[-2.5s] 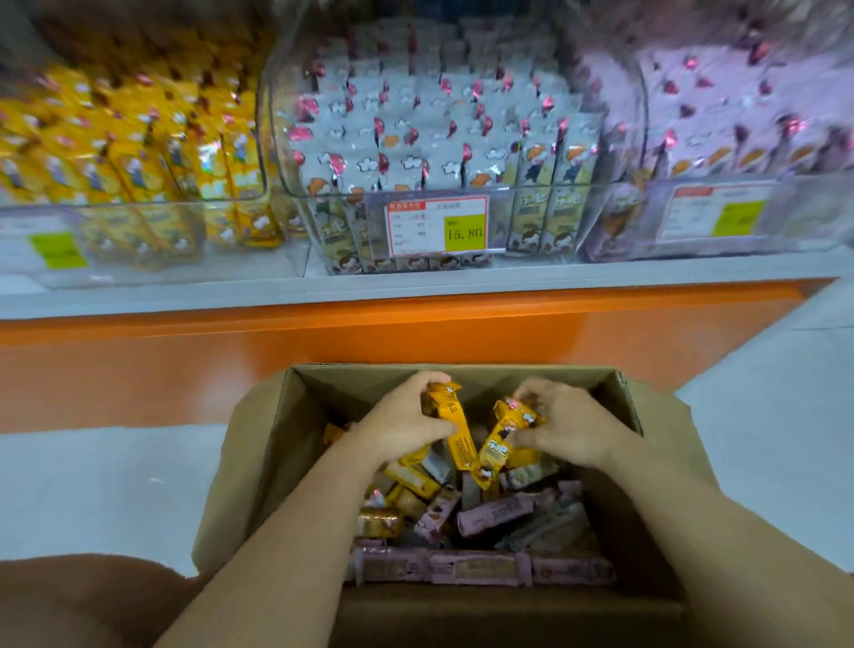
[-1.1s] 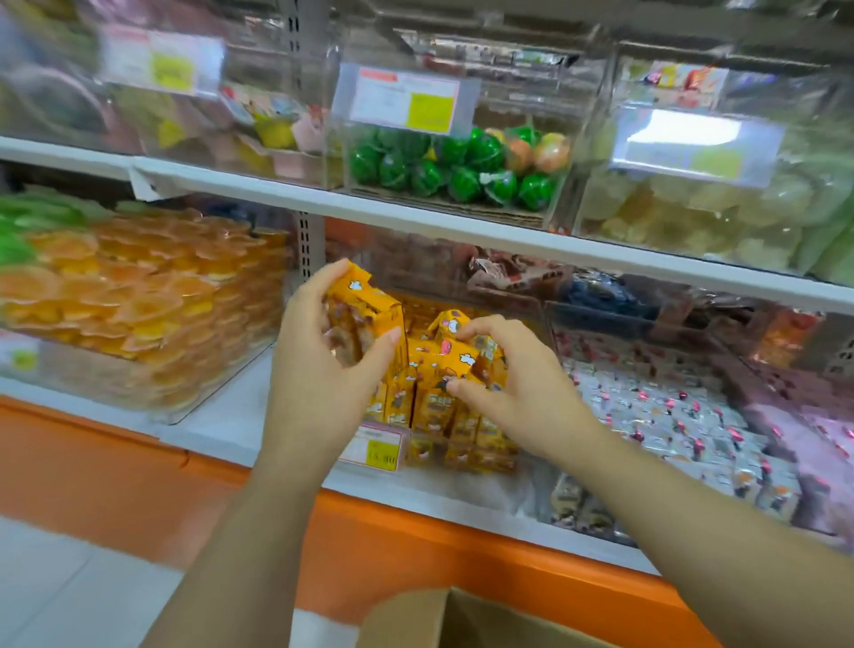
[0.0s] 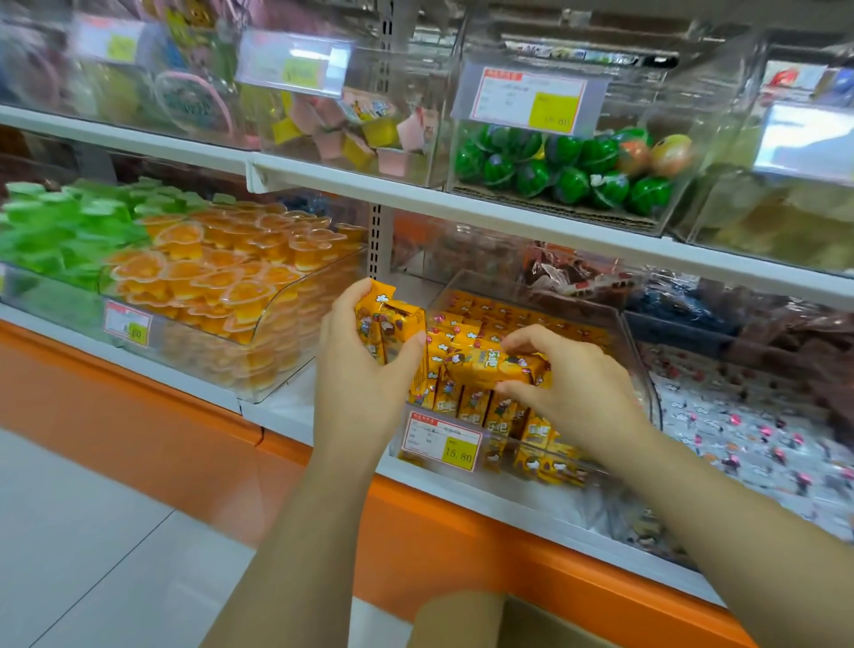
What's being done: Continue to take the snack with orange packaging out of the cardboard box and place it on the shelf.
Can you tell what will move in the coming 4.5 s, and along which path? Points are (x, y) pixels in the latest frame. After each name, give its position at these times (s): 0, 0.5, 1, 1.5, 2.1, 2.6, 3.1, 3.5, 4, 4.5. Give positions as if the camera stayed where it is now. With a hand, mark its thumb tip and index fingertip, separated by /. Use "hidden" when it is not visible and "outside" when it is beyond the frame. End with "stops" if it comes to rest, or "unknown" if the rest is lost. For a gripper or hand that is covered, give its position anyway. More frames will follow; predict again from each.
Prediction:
bunch of orange snack packs: (392, 334) (398, 340) (402, 335) (471, 347) (473, 394) (474, 396) (472, 397) hidden hidden hidden
orange snack pack: (494, 367) (461, 384) (465, 370) (505, 341) (563, 389) (538, 390) (527, 409) (565, 447) hidden hidden
left hand: (422, 327)/(374, 270) (428, 338)/(383, 278) (434, 335)/(381, 272) (482, 348)/(472, 288) (479, 397)/(484, 351) (481, 397)/(478, 361) (480, 394)/(477, 356) (509, 442)/(519, 415) outside outside
right hand: (491, 381)/(496, 339) (457, 393)/(446, 368) (434, 392)/(428, 333) (492, 364)/(493, 329) (556, 391)/(573, 349) (534, 385)/(538, 346) (527, 396)/(529, 348) (631, 515)/(617, 487) outside outside

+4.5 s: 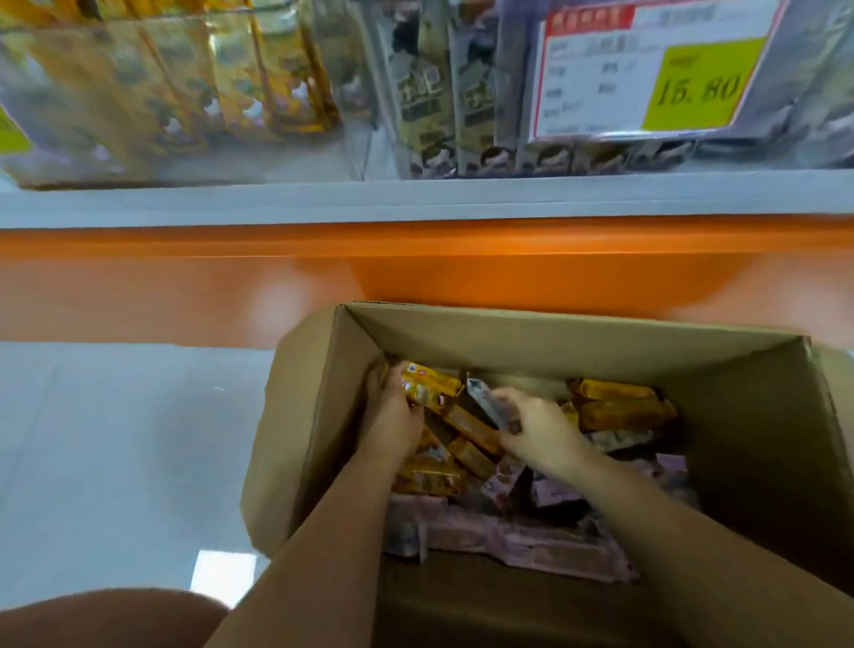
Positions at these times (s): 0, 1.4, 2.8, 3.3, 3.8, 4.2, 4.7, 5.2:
orange snack pack: (424, 393) (417, 411) hidden hidden outside hidden hidden hidden
orange snack pack: hidden (432, 404) hidden hidden hidden hidden hidden outside
left hand: (417, 398)/(403, 355) (434, 432)/(413, 377) unknown
right hand: (488, 427)/(485, 389) (448, 413)/(449, 382) unknown

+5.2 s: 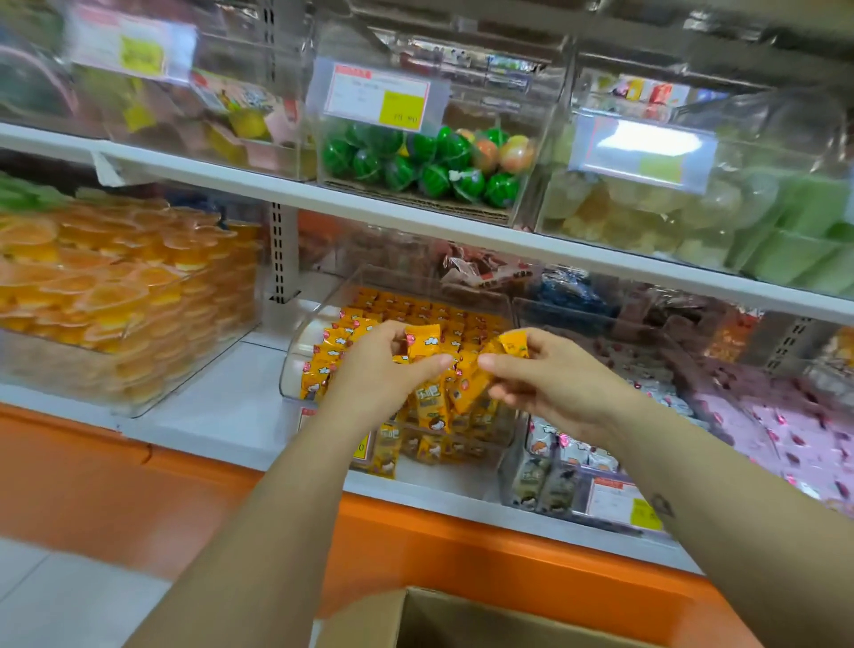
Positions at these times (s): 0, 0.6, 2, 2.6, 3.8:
orange snack pack: (428, 378) (418, 381) (414, 408) (409, 422) hidden
orange snack pack: (486, 370) (461, 370) (454, 408) (437, 422) hidden
left hand: (454, 354)/(434, 342) (430, 367)/(427, 338) (424, 392)/(420, 355) (419, 401)/(423, 361) outside
right hand: (474, 360)/(486, 350) (449, 347)/(450, 327) (440, 399)/(443, 361) (436, 406)/(435, 379) outside

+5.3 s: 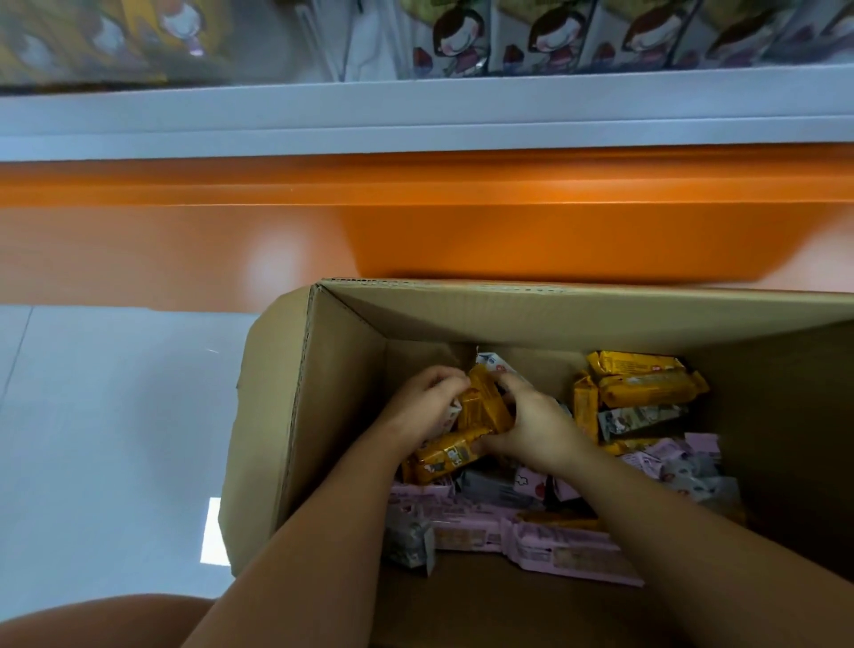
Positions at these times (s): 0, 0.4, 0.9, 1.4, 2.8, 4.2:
orange snack pack: (468, 408) (492, 401) (500, 396) (526, 414) hidden hidden
orange snack pack: (451, 452) (468, 447) (495, 449) (595, 494) hidden hidden
orange snack pack: (490, 398) (509, 381) (545, 400) (795, 438) hidden hidden
left hand: (467, 374)/(472, 370) (488, 418)/(499, 374) (503, 405)/(516, 372) (480, 345)/(514, 269) unknown
right hand: (470, 442)/(481, 367) (489, 423)/(496, 354) (524, 426)/(518, 390) (685, 448)/(685, 340) unknown

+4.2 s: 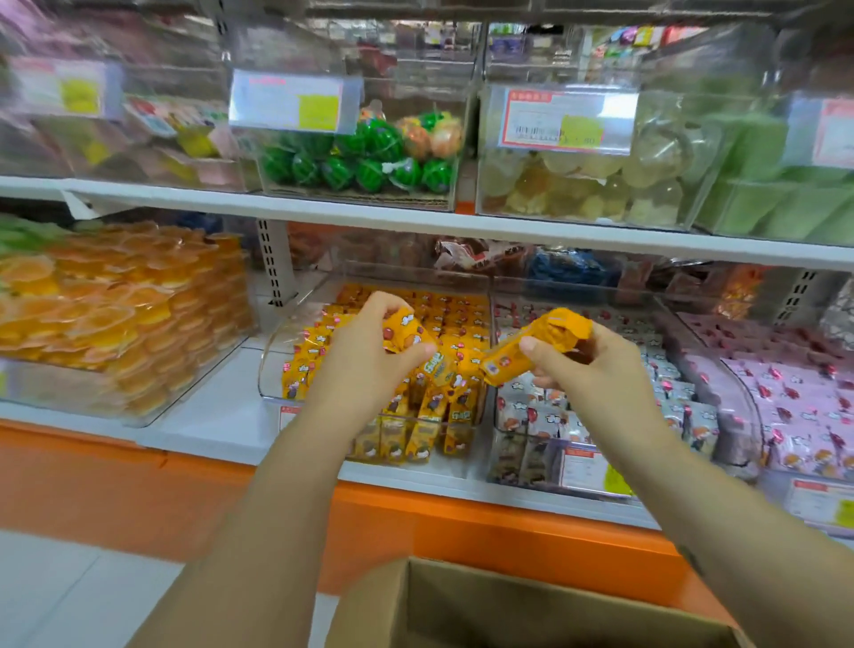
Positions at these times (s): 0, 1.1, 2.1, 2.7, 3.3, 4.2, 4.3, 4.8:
orange snack pack: (427, 425) (427, 425) (427, 425) (427, 425) (445, 415) (456, 353) (455, 360) (441, 378)
orange snack pack: (418, 346) (426, 420) (418, 429) stops
orange snack pack: (534, 345) (509, 356) (455, 334) (426, 363) (424, 374) hidden hidden hidden
left hand: (435, 339)/(414, 309) (436, 373)/(450, 347) (421, 390)/(441, 372) (424, 392)/(424, 356) (426, 397)/(431, 340) (419, 398)/(428, 340) (418, 398)/(427, 340) (417, 395)/(423, 348)
right hand: (522, 339)/(522, 347) (491, 332)/(515, 325) (442, 337)/(456, 299) (418, 352)/(412, 324) (445, 398)/(450, 380) (459, 346)/(465, 315) (451, 354)/(454, 322) (440, 374)/(436, 354)

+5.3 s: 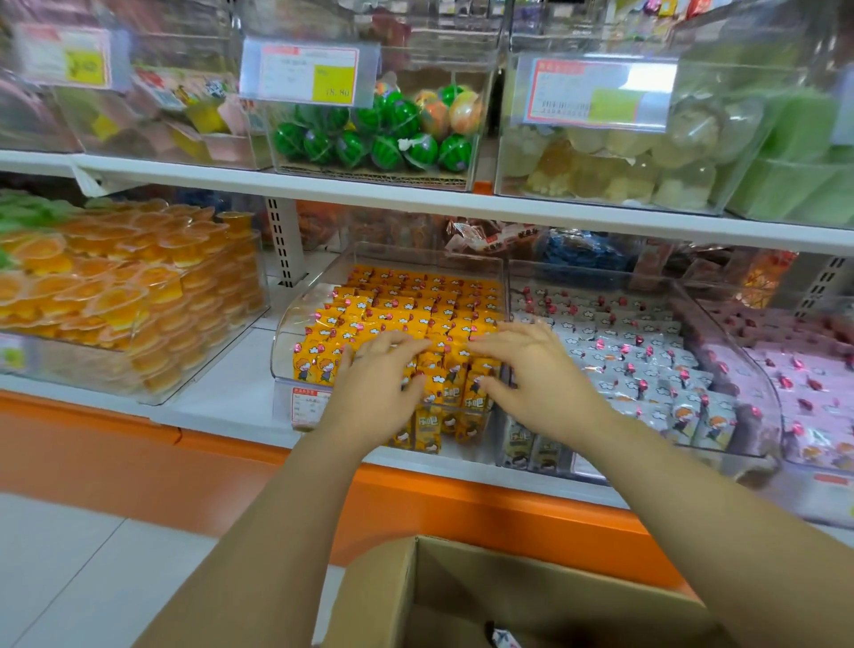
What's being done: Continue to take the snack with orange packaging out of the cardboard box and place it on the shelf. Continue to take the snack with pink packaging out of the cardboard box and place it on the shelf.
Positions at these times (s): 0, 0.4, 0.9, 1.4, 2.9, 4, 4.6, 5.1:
pink snack pack: hidden outside outside outside (656, 614) outside outside outside
pink snack pack: hidden outside outside outside (774, 621) outside outside outside
left hand: (424, 368)/(432, 330) (490, 505)/(508, 495) (522, 610)/(536, 595) outside (651, 597)/(679, 558) outside outside outside
right hand: (474, 370)/(459, 334) (558, 529)/(539, 508) outside/(620, 629) outside (746, 597)/(744, 557) outside outside outside

